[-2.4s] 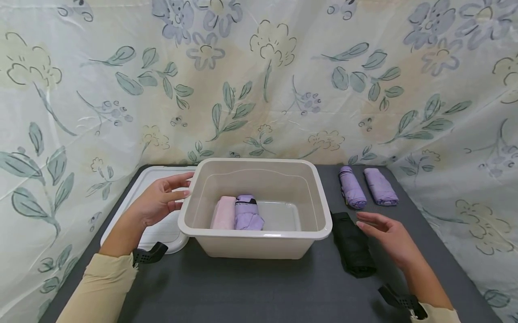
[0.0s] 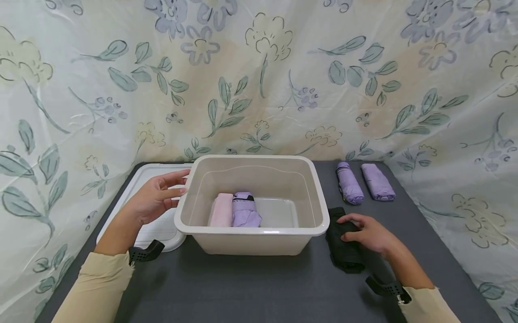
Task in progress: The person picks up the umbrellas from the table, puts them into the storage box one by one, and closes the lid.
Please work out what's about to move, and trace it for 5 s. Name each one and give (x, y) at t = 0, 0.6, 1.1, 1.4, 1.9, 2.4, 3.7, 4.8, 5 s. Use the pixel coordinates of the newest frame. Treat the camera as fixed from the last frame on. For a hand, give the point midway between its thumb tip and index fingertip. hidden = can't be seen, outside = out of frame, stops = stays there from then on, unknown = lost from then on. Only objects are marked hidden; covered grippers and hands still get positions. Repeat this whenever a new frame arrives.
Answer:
black folded umbrella: (345, 240) (343, 239) (341, 235) (341, 230) (343, 225) (347, 216) (342, 181) (282, 189) (273, 194)
right hand: (342, 232) (340, 229) (340, 223) (340, 222) (346, 217) (350, 207) (345, 173) (278, 178) (268, 183)

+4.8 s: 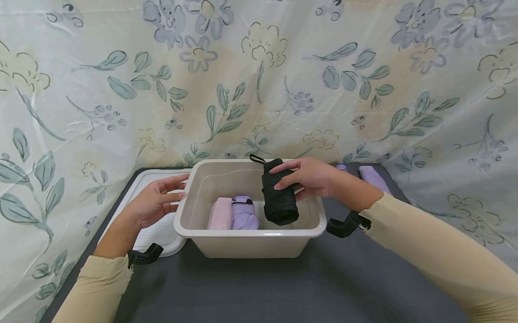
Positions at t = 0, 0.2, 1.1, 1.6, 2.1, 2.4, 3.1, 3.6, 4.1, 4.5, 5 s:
black folded umbrella: (279, 191) (270, 196) (255, 212) (254, 213) (256, 215) (267, 217) (268, 212) stops
right hand: (275, 180) (266, 186) (248, 205) (247, 208) (246, 209) (247, 205) (263, 185) (284, 173) (320, 156) (344, 153) (370, 155)

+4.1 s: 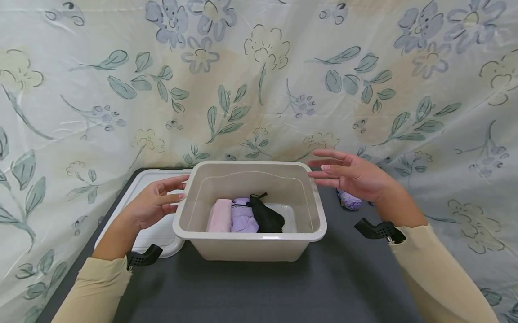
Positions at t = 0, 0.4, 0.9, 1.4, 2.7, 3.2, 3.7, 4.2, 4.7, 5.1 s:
right hand: (320, 161) (345, 158) (372, 162) (385, 173) (378, 182) (376, 183) stops

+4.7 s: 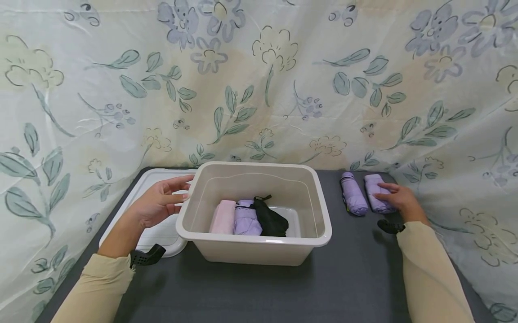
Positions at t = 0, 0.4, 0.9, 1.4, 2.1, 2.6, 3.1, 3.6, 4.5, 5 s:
light lavender folded umbrella: (380, 194) (379, 193) (379, 194) (379, 195) (379, 198) (381, 201) (384, 204) (380, 206) (364, 199) (351, 190)
right hand: (382, 189) (382, 190) (381, 189) (380, 191) (378, 193) (381, 196) (385, 197) (376, 197) (361, 191) (348, 182)

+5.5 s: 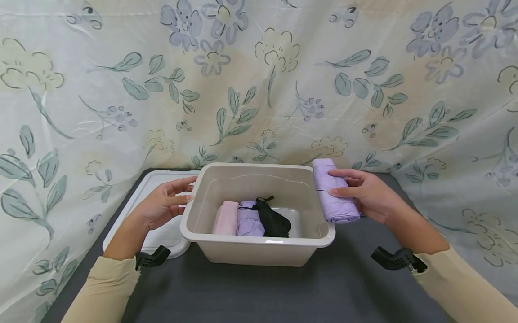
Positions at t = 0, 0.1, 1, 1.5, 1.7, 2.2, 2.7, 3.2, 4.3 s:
light lavender folded umbrella: (334, 190) (330, 190) (302, 191) (289, 192) (287, 194) (281, 203) (277, 210) (278, 213) (291, 220)
right hand: (330, 181) (326, 181) (297, 182) (285, 184) (281, 186) (275, 197) (272, 204) (272, 210) (286, 193)

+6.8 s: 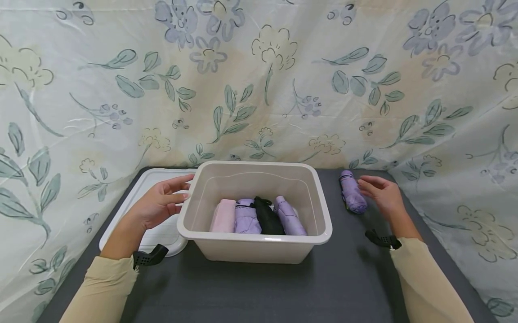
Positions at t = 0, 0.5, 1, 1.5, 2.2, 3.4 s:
right hand: (363, 180) (357, 181) (351, 183) (350, 186) stops

